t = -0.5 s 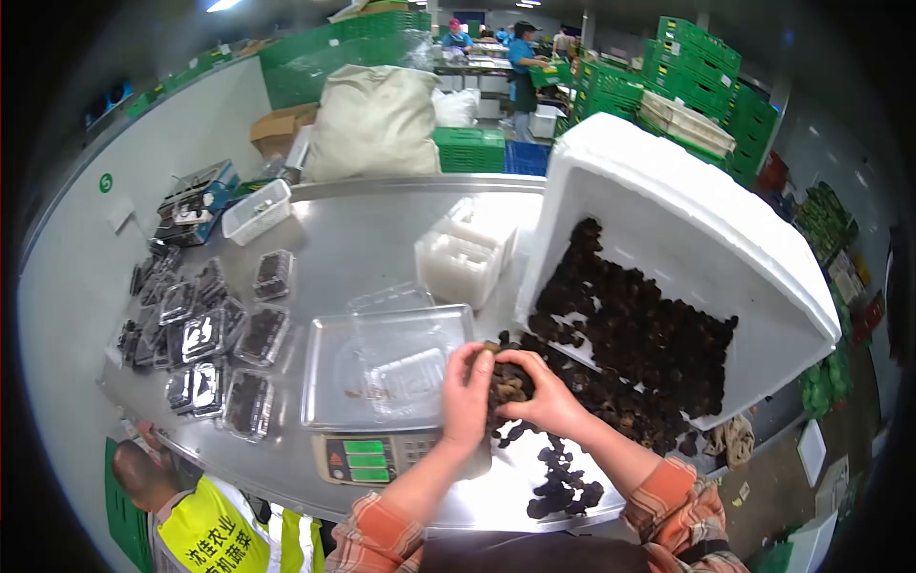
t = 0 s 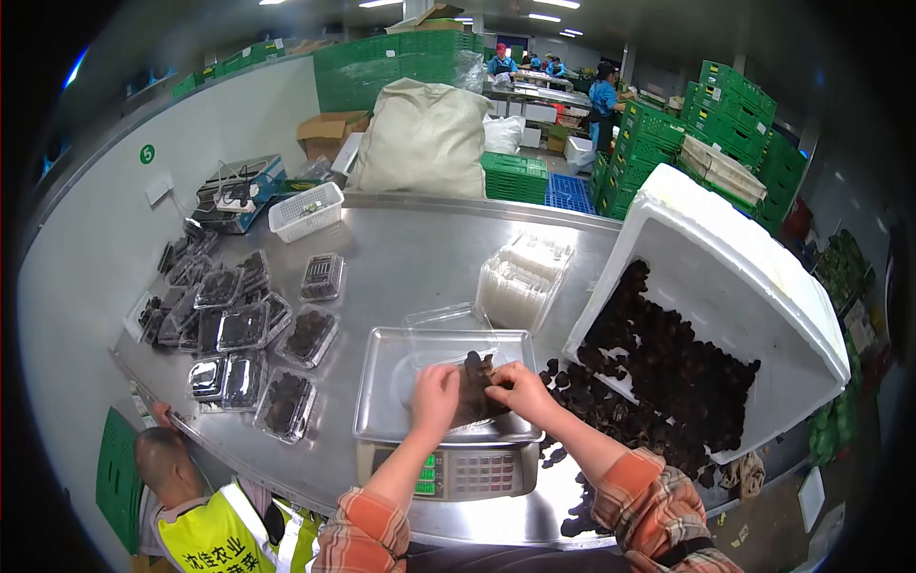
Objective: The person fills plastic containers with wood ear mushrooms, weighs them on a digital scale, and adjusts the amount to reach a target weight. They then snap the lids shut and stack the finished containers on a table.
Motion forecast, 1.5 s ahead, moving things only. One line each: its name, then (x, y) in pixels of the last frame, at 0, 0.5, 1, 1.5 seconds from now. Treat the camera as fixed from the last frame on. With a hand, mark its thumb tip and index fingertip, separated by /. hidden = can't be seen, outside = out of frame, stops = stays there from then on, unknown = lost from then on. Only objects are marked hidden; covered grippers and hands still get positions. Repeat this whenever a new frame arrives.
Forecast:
small wood ear mushroom piece: hidden (587, 430) (527, 396) (543, 485)
left hand: (454, 373)/(453, 370) (393, 383)/(396, 381) (368, 409)/(372, 405) (341, 418)/(345, 413)
right hand: (487, 395)/(491, 383) (585, 442)/(581, 432) (520, 383)/(518, 380) (533, 496)/(551, 479)

